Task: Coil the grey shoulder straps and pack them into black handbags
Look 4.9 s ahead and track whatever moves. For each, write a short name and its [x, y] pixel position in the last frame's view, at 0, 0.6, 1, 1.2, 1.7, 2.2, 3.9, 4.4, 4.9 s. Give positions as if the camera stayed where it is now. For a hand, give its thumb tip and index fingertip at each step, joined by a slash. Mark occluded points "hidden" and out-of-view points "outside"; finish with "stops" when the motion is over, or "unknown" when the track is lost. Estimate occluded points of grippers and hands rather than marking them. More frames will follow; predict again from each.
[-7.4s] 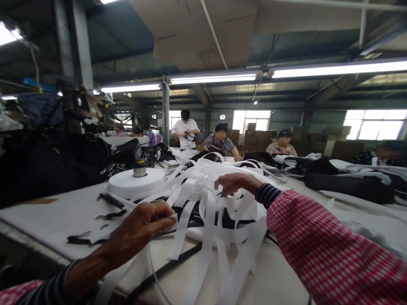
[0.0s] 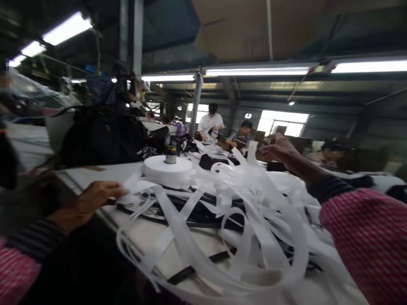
long white foam sleeve: [132, 188] [166, 199] [162, 200] [161, 200] [159, 204] [150, 207] [174, 247] [246, 263] [339, 283]
small black thread snips: hidden [172, 219] [167, 220] [166, 220] [166, 216] [159, 207] hidden hidden hidden
left hand: [134, 191]/[128, 196] [163, 204]/[157, 210] [163, 206]/[159, 211] [162, 208]/[158, 213] [162, 206]/[159, 212] [163, 207]/[158, 212] [154, 219]/[164, 198] unknown
right hand: [271, 134]/[268, 143] [170, 208]/[164, 225] [165, 207]/[159, 225] [165, 205]/[158, 225] [163, 204]/[163, 220] [158, 200]/[164, 215] [270, 260]/[264, 289] outside [356, 268]/[356, 269]

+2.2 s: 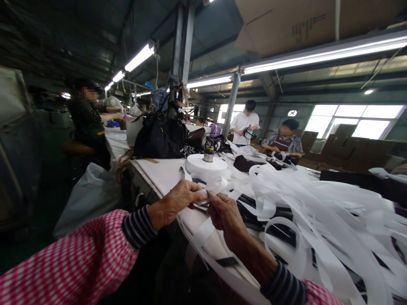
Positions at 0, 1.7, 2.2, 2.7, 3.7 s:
long white foam sleeve: [205, 194] [222, 234] [301, 271] outside outside
tangled pile of white foam sleeves: [305, 208] [305, 208] [305, 208] [305, 208] [324, 199]
left hand: [213, 196]/[207, 201] [202, 206]/[208, 190] unknown
right hand: [209, 190]/[212, 204] [338, 275]/outside unknown

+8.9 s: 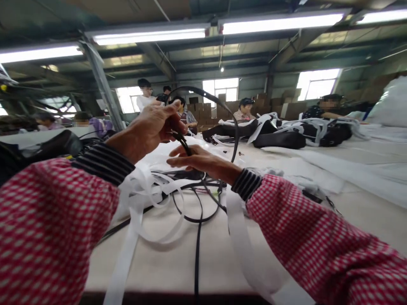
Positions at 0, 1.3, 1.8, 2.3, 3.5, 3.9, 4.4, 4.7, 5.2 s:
long white foam sleeve: [240, 237] hidden hidden hidden outside outside outside outside outside
dark grey shoulder strap: [232, 123] [234, 167] [230, 174] [150, 240] [196, 223] [190, 209] [161, 199] [130, 149] [125, 170]
right hand: [168, 152]/[173, 156] [186, 204]/[190, 211] [183, 194]/[187, 202] outside outside [94, 296]/[126, 279] [102, 230]/[105, 246] [65, 123]/[48, 172] [60, 136]/[37, 187]

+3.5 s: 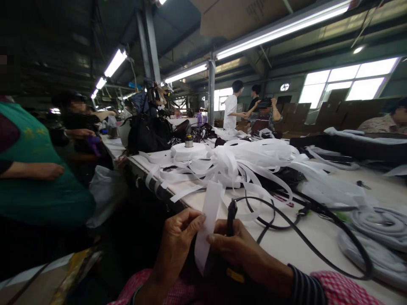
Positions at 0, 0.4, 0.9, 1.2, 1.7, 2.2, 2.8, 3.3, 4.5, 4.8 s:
long white foam sleeve: [207, 225] [219, 221] [215, 232] [222, 243] [228, 251] [227, 238] [225, 250] [222, 258] [219, 244] [216, 249]
dark grey shoulder strap: [299, 219] [293, 204] [280, 182] [298, 139] [282, 151] [274, 155] [283, 168] [279, 159] [277, 204] [261, 204]
left hand: [207, 216]/[207, 223] [219, 225]/[218, 223] [221, 235]/[215, 240] [228, 244]/[223, 251] [235, 251]/[230, 257] [222, 238]/[230, 242] [227, 236]/[230, 248] [227, 234]/[230, 250] [227, 218]/[230, 229] [226, 229]/[228, 233]
right hand: [208, 235]/[213, 242] [219, 214]/[229, 220] [236, 182]/[229, 192] [257, 118]/[240, 141] [250, 124]/[232, 147] [255, 143]/[240, 155] [258, 138]/[240, 156] [255, 137]/[240, 153] [229, 198]/[215, 207] [227, 206]/[216, 208]

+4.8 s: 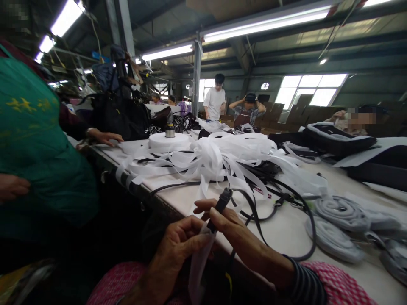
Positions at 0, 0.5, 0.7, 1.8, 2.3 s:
long white foam sleeve: [199, 258] [189, 245] [181, 242] [201, 249] hidden
dark grey shoulder strap: [248, 201] [239, 181] [243, 180] [255, 190] [261, 199]
left hand: [211, 231]/[211, 235] [195, 217]/[199, 233] [196, 208]/[197, 225] [223, 240]/[224, 220] [266, 244]/[258, 242]
right hand: [212, 206]/[199, 207] [226, 178]/[225, 195] [224, 184]/[232, 208] [235, 205]/[227, 216] [242, 225]/[232, 222]

